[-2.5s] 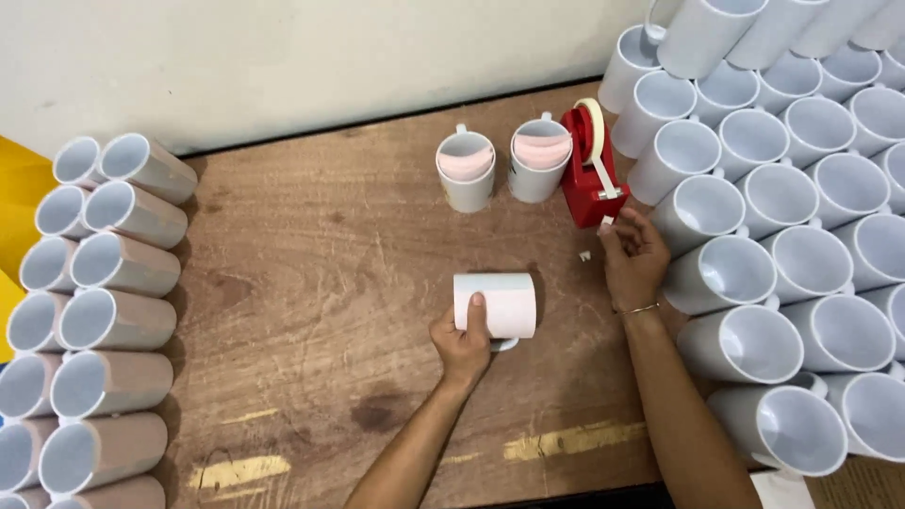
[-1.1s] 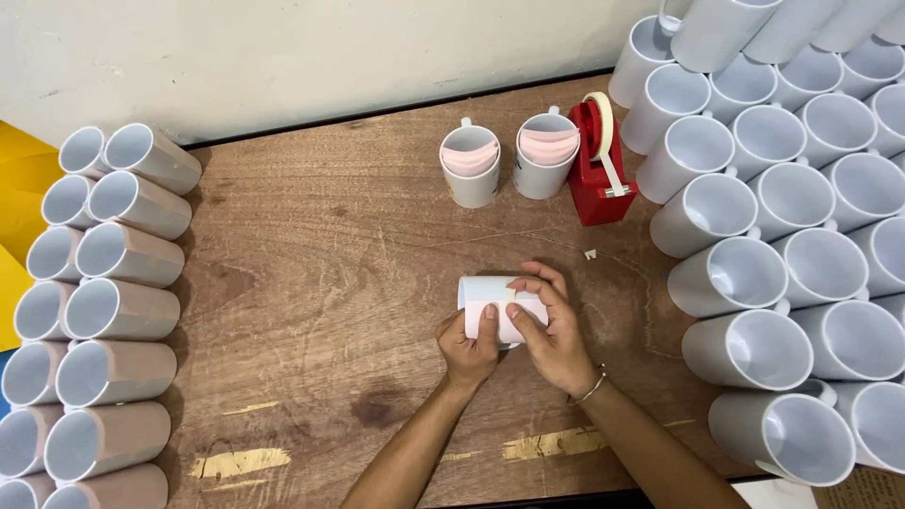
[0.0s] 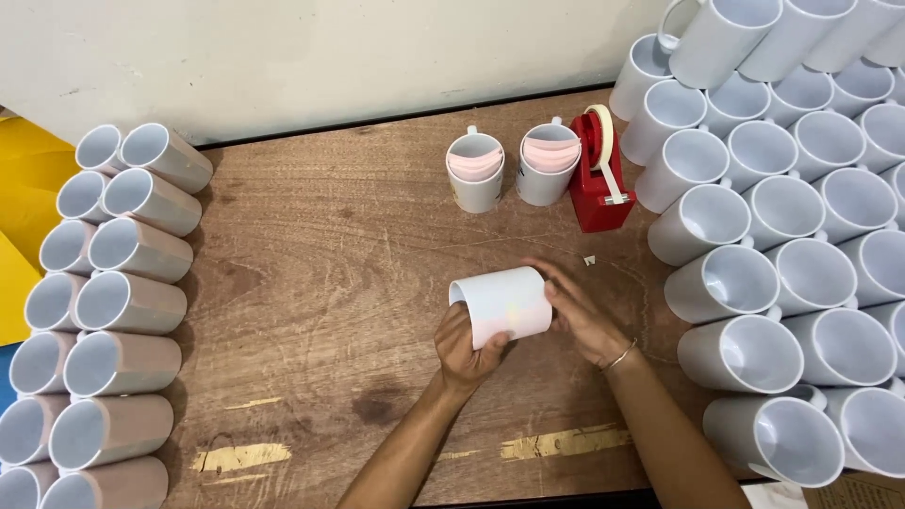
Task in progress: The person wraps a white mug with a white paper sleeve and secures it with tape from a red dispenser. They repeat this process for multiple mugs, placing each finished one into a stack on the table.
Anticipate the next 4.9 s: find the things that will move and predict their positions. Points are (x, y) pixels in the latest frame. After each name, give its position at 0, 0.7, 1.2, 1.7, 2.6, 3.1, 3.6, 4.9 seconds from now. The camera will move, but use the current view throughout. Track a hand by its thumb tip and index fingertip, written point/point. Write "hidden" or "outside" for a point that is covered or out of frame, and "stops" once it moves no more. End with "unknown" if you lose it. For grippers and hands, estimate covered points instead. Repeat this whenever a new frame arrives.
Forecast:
pale pink paper sheet: hidden hidden hidden hidden (546, 143) (554, 125) (541, 186) (501, 297)
left hand: (502, 330)/(491, 339) (495, 286)/(497, 297) (492, 288)/(496, 300) (491, 292)/(496, 302) (494, 290)/(495, 304) (494, 289)/(496, 304) (493, 291)/(495, 305) (486, 290)/(491, 295)
right hand: (549, 280)/(529, 257) (527, 331)/(530, 273) (550, 155)/(552, 132) (468, 154)/(466, 160) (554, 145)/(551, 132) (562, 132)/(558, 92) (541, 161)/(546, 130) (515, 312)/(520, 272)

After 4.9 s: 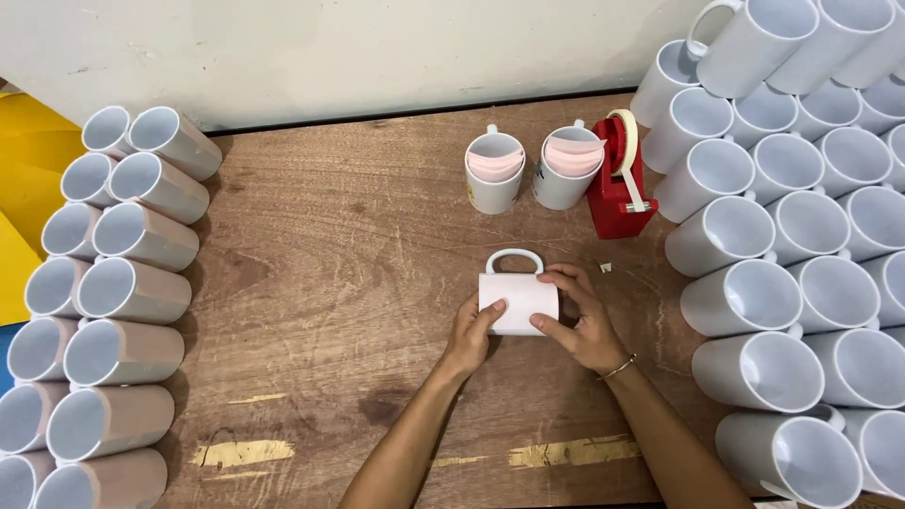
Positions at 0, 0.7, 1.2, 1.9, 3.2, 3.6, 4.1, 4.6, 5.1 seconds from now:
small piece of tape: hidden hidden hidden hidden hidden hidden (643, 188) (642, 214) (641, 213)
left hand: (505, 296)/(509, 302) (513, 286)/(516, 300) (513, 288)/(517, 302) (501, 298)/(510, 322) stops
right hand: (532, 320)/(539, 279) (533, 329)/(544, 272) (539, 332)/(546, 275) (537, 345)/(545, 286) (579, 286)/(590, 247) (639, 193)/(645, 197) (648, 194)/(646, 191) (649, 214)/(665, 198) (643, 214)/(660, 202)

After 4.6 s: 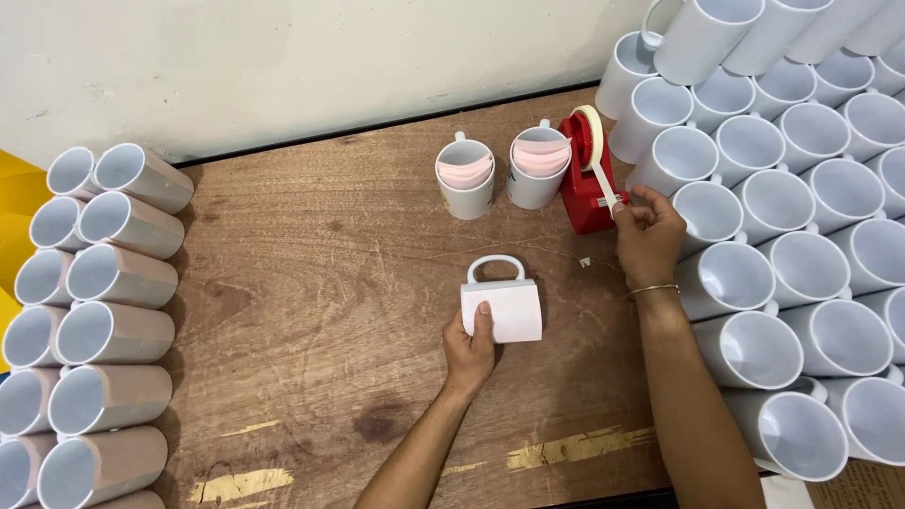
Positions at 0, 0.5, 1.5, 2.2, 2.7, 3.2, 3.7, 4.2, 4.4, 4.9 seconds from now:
small piece of tape: (614, 206) (613, 206) (600, 234) (501, 283) stops
left hand: (485, 303)/(492, 328) (485, 302)/(494, 327) (484, 303)/(493, 328) (484, 299)/(492, 325) (485, 301)/(492, 326) (485, 300)/(492, 327) (483, 301)/(490, 326) (483, 302)/(491, 327) (484, 301)/(491, 326) (511, 313)/(498, 321)
right hand: (620, 206)/(634, 189) (614, 207)/(630, 194) (597, 239)/(621, 214) (503, 289)/(501, 281) (499, 293)/(500, 284) (496, 297)/(498, 282) (498, 296)/(501, 286) (499, 300)/(496, 283) (503, 304)/(499, 278) (511, 334)/(515, 265)

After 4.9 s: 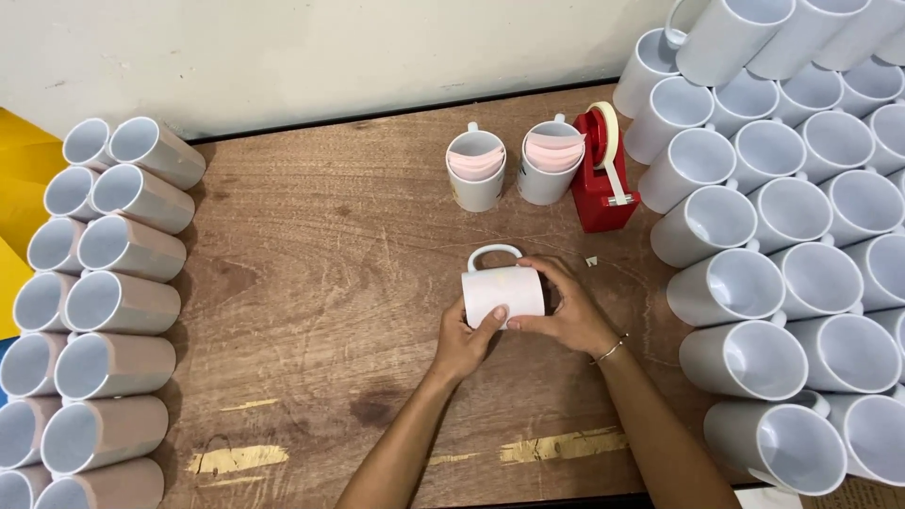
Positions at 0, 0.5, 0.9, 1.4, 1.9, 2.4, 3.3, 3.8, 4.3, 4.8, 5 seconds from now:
small piece of tape: hidden hidden hidden (625, 186) (624, 210) (621, 207) (614, 226) (523, 302) (511, 311) stops
right hand: (510, 328)/(519, 259) (516, 317)/(536, 247) (614, 186)/(624, 188) (623, 193)/(626, 182) (622, 209)/(643, 192) (620, 208)/(641, 193) (614, 231)/(639, 204) (525, 309)/(551, 286) (517, 314)/(537, 303) (512, 310)/(529, 312) (513, 309)/(529, 319)

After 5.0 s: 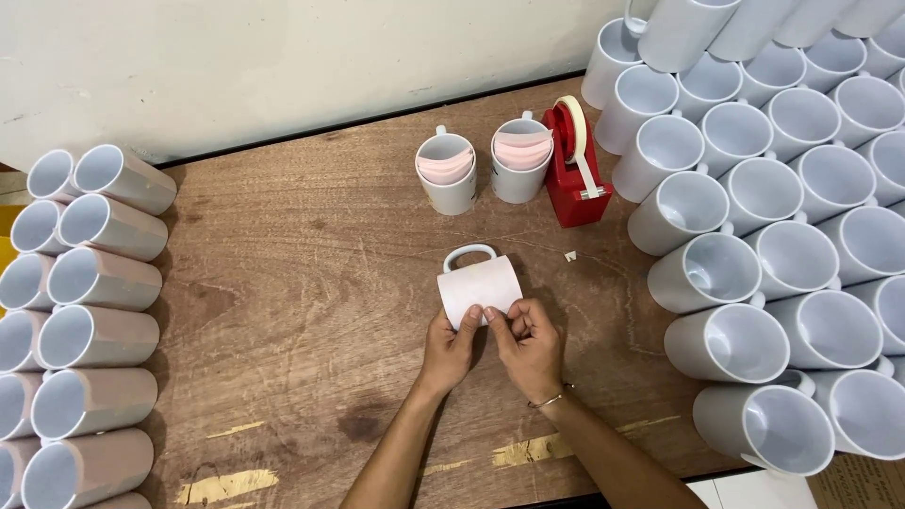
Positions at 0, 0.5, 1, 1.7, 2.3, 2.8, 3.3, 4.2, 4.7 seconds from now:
white mug: (479, 290) (479, 291) (479, 291) (476, 298) (423, 312) (260, 322) (186, 197) (163, 181) (165, 178)
pale pink paper sheet: (479, 290) (480, 288) (479, 287) (482, 297) (390, 360) (206, 376) (135, 226) (120, 204) (123, 199)
left hand: (480, 301)/(484, 310) (478, 297)/(485, 308) (476, 297)/(483, 306) (487, 325)/(481, 336) (423, 366)/(359, 308) (260, 351)/(186, 328) (184, 207)/(118, 205) (164, 197)/(112, 200) (185, 196)/(126, 202)
right hand: (491, 310)/(508, 319) (494, 320)/(521, 303) (487, 300)/(526, 275) (493, 342)/(497, 271) (408, 362)/(425, 277) (279, 363)/(248, 286) (176, 233)/(168, 173) (154, 217)/(144, 150) (197, 207)/(163, 138)

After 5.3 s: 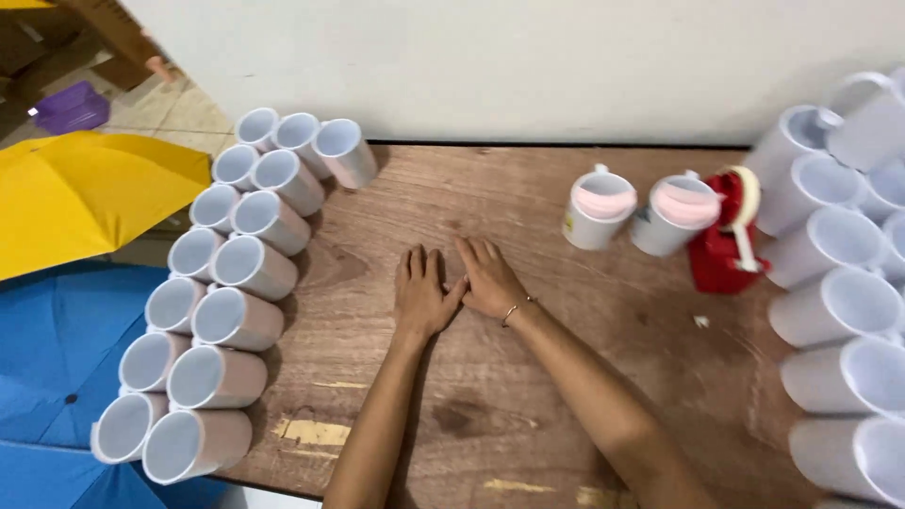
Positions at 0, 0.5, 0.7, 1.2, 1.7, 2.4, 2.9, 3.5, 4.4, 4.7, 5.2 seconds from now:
white mug: (874, 124) (874, 124) (874, 124) (874, 124) (874, 124) outside (703, 217) (601, 328) (602, 351) stops
left hand: (471, 279)/(438, 253) (518, 336)/(488, 292) (519, 336)/(488, 298) (740, 241)/(710, 194) outside outside (725, 268)/(695, 240) (621, 331)/(612, 341) (609, 345)/(603, 360) stops
right hand: (467, 288)/(450, 237) (498, 338)/(496, 301) (504, 348)/(496, 310) (730, 213)/(759, 167) outside outside (724, 286)/(744, 173) (613, 365)/(610, 312) (639, 315)/(654, 280) (610, 197)/(603, 185) (596, 197)/(594, 196)

